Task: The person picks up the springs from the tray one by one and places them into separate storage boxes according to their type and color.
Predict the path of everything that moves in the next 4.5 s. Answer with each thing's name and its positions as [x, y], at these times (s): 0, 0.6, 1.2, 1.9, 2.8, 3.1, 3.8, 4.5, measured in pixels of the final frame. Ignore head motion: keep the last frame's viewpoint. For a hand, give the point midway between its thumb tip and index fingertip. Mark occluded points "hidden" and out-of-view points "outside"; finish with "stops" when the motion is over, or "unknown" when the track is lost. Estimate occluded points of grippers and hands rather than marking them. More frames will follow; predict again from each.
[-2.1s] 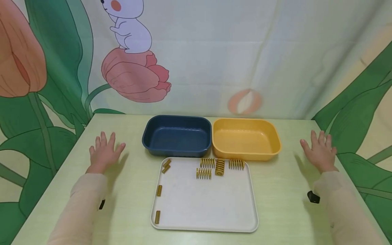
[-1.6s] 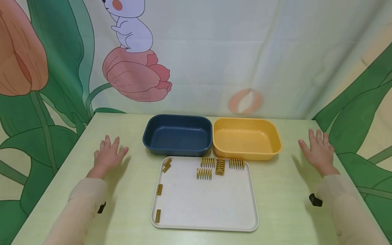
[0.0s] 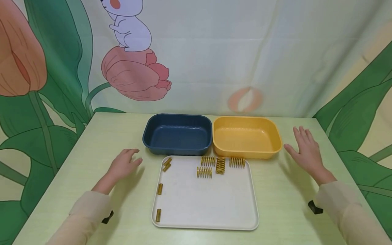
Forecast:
left hand: [142, 151] [150, 155] [156, 160] [160, 163] stops
right hand: [275, 134] [269, 136] [264, 138] [261, 142] [253, 147] [250, 148] [246, 152] [241, 156]

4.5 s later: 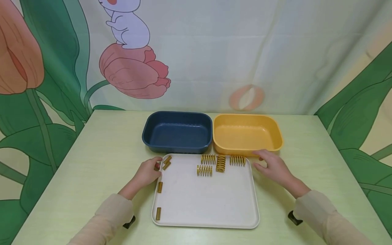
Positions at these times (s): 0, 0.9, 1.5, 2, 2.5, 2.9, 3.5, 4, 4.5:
right hand: [242, 154] [235, 157] [231, 159] [231, 158] [229, 160] [229, 161] [230, 160] [230, 158] [231, 154]

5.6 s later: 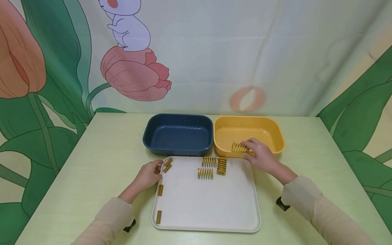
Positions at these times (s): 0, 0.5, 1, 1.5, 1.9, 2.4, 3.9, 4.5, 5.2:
large gold coil spring: [240, 148] [240, 144] [241, 141] [242, 139] [243, 137] [244, 137] [244, 139] [244, 140] [246, 136]
right hand: [232, 147] [232, 143] [232, 140] [233, 137] [234, 136] [235, 135] [236, 136] [236, 138] [238, 134]

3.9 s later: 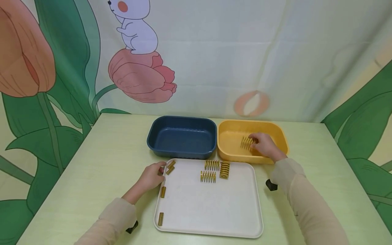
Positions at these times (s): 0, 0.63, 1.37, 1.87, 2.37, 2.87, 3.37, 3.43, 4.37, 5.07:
large gold coil spring: [248, 143] [248, 144] [250, 140] [250, 133] stops
right hand: [240, 139] [239, 141] [241, 138] [243, 137] [242, 137] [241, 139] [239, 140] [239, 140] [236, 143] [232, 147]

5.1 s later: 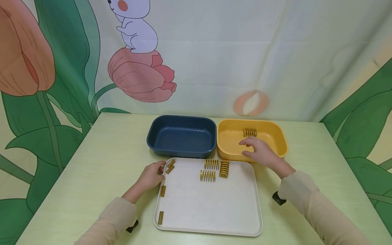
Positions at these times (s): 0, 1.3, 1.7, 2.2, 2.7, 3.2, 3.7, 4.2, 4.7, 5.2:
right hand: [232, 146] [224, 153] [221, 156] [218, 161] stops

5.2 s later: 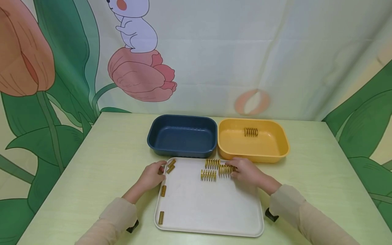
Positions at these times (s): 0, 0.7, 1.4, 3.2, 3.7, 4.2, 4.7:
large gold coil spring: [227, 169] [227, 165] [230, 160] [235, 150] [237, 147] stops
right hand: [220, 163] [221, 160] [223, 156] [228, 147] [229, 144] stops

